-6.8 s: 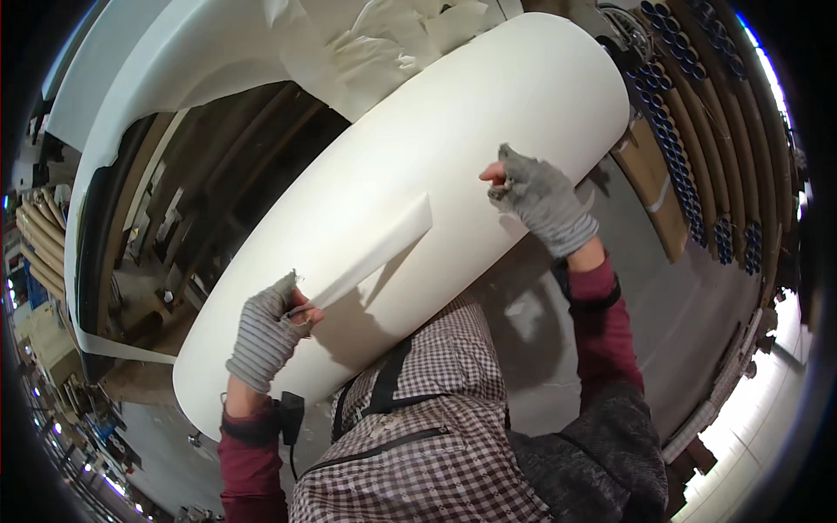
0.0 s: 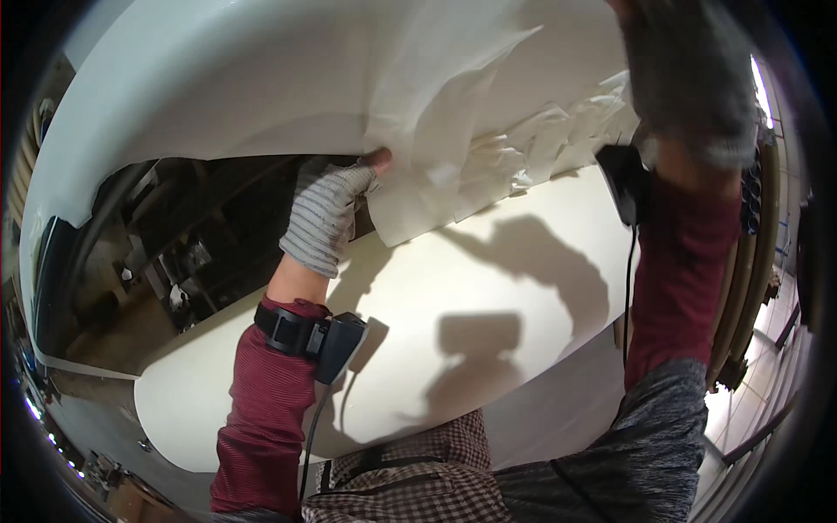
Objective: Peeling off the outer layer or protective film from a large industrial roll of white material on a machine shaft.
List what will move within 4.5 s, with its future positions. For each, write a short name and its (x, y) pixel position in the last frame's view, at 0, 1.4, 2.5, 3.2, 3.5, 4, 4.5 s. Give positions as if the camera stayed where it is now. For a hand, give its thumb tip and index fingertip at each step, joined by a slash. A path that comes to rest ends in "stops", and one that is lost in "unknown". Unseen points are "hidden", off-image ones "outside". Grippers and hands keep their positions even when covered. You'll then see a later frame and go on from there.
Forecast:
torn white material strip: (425, 111) (454, 123) (431, 135) (438, 144) (448, 147) (452, 147) (444, 138)
left hand: (378, 162)/(376, 143) (418, 199)/(402, 183) (391, 187)/(397, 180) (441, 247)/(438, 234) (441, 242)/(432, 235) (438, 266)/(433, 243) (422, 257)/(421, 224)
right hand: (633, 11)/outside (450, 227)/(436, 194) (523, 203)/(513, 196) (471, 239)/(467, 222) (469, 236)/(466, 222) (479, 229)/(481, 218) (475, 208)/(479, 203)

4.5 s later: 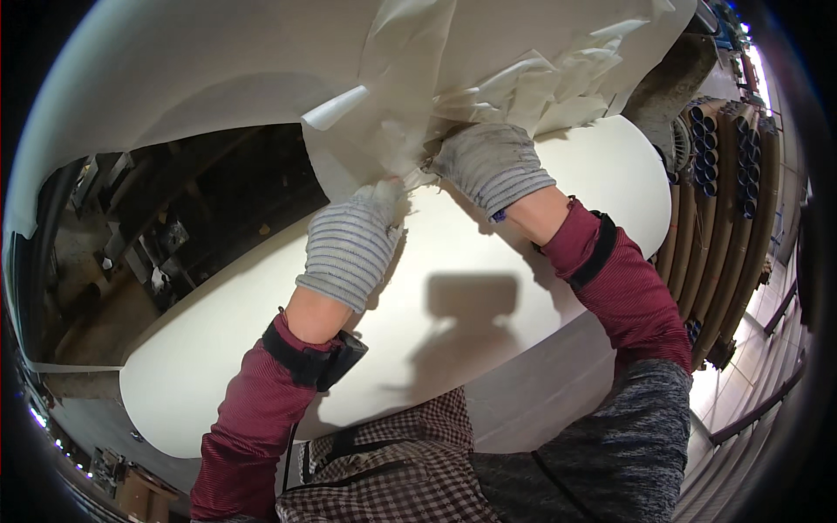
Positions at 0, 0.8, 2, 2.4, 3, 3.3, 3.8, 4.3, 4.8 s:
large white material roll: (412, 294) (412, 294) (412, 294) (412, 294) (412, 294) (412, 294) (412, 294) (412, 294) (383, 293)
torn white material strip: (405, 85) (406, 89) (400, 68) stops
small white scrap: hidden hidden (504, 344) (499, 341) (497, 343) (502, 344) (492, 349) (481, 354) hidden
left hand: (390, 221)/(388, 186) (374, 208)/(381, 183) (370, 308)/(370, 262) (366, 318)/(364, 264) unknown
right hand: (450, 167)/(455, 161) (477, 176)/(480, 164) (491, 331)/(521, 328) (486, 330)/(509, 326) (485, 332)/(504, 331) (490, 332)/(511, 333) (493, 328)/(504, 340) (470, 345)/(484, 347) (477, 333)/(481, 328)

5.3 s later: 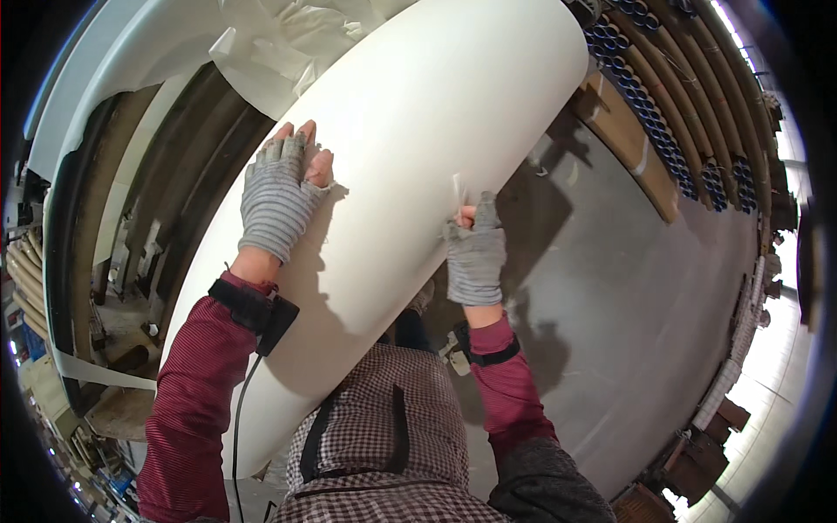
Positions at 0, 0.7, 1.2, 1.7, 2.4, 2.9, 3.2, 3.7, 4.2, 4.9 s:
large white material roll: (373, 209) (389, 205) (393, 194) (392, 192) (392, 192) (385, 190) (383, 193) (388, 194) (387, 193) (375, 190)
small white scrap: hidden (441, 260) (472, 200) (470, 207) (481, 200) (480, 197) (479, 195) (481, 202) hidden hidden
right hand: (445, 221)/(473, 195) (456, 237)/(467, 225) (451, 186)/(471, 164) (446, 190)/(464, 176) (457, 185)/(473, 172) (457, 186)/(466, 180) (459, 182)/(471, 178) (459, 187)/(473, 186) (461, 180)/(473, 178) (456, 189)/(464, 194)

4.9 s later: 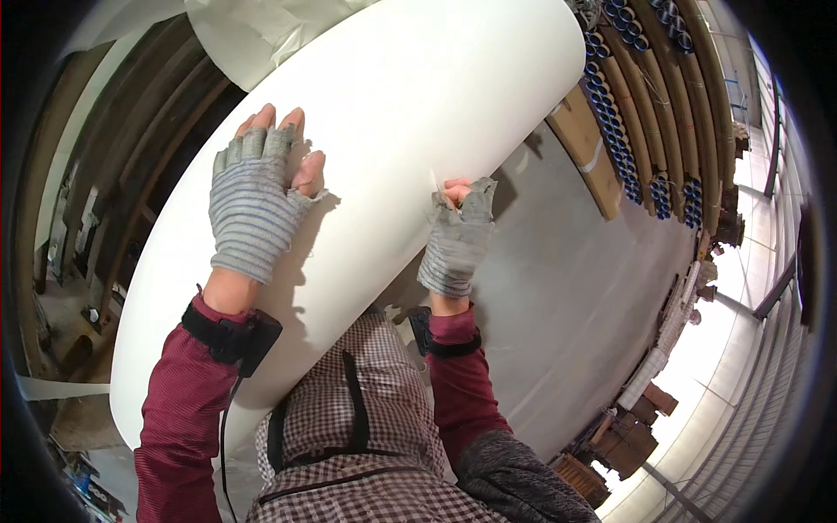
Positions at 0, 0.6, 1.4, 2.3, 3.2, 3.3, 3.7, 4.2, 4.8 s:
large white material roll: (353, 190) (346, 185) (296, 179) stops
torn white material strip: (435, 186) (418, 193) (377, 198) (275, 181) (194, 64) (200, 62) (193, 6) outside outside
small white scrap: hidden hidden hidden hidden (220, 4) outside outside outside hidden
left hand: (312, 160)/(288, 115) (273, 162)/(267, 129) (240, 187)/(247, 161) (279, 217)/(259, 190) (214, 93)/(215, 96) (208, 82)/(205, 92) (198, 32)/(195, 38) (199, 17)/(197, 15) (173, 5)/(169, 2)
right hand: (436, 195)/(442, 201) (422, 210)/(427, 211) (361, 243)/(367, 242) (214, 248)/(216, 224) outside (217, 28)/(202, 4) unknown

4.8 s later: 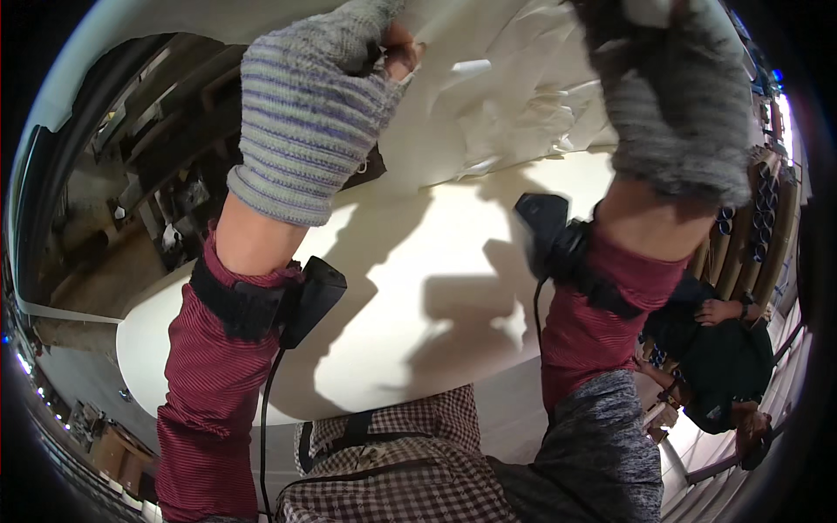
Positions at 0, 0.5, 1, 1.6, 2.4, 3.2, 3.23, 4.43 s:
torn white material strip: (425, 72) (431, 61) (427, 85) (405, 99) (420, 124) stops
left hand: (402, 53)/(399, 40) (399, 61)/(398, 47) (392, 34)/(367, 7) (383, 169)/(382, 164) (330, 93)/(320, 110) (316, 390)/(308, 372) (318, 408)/(315, 387) (354, 452)/(354, 445)
right hand: outside (543, 29)/(571, 14) (483, 37)/(489, 22) (528, 118)/(541, 106) (617, 145)/(627, 137) (395, 429)/(403, 425) (379, 436)/(385, 432) (360, 459)/(355, 451)

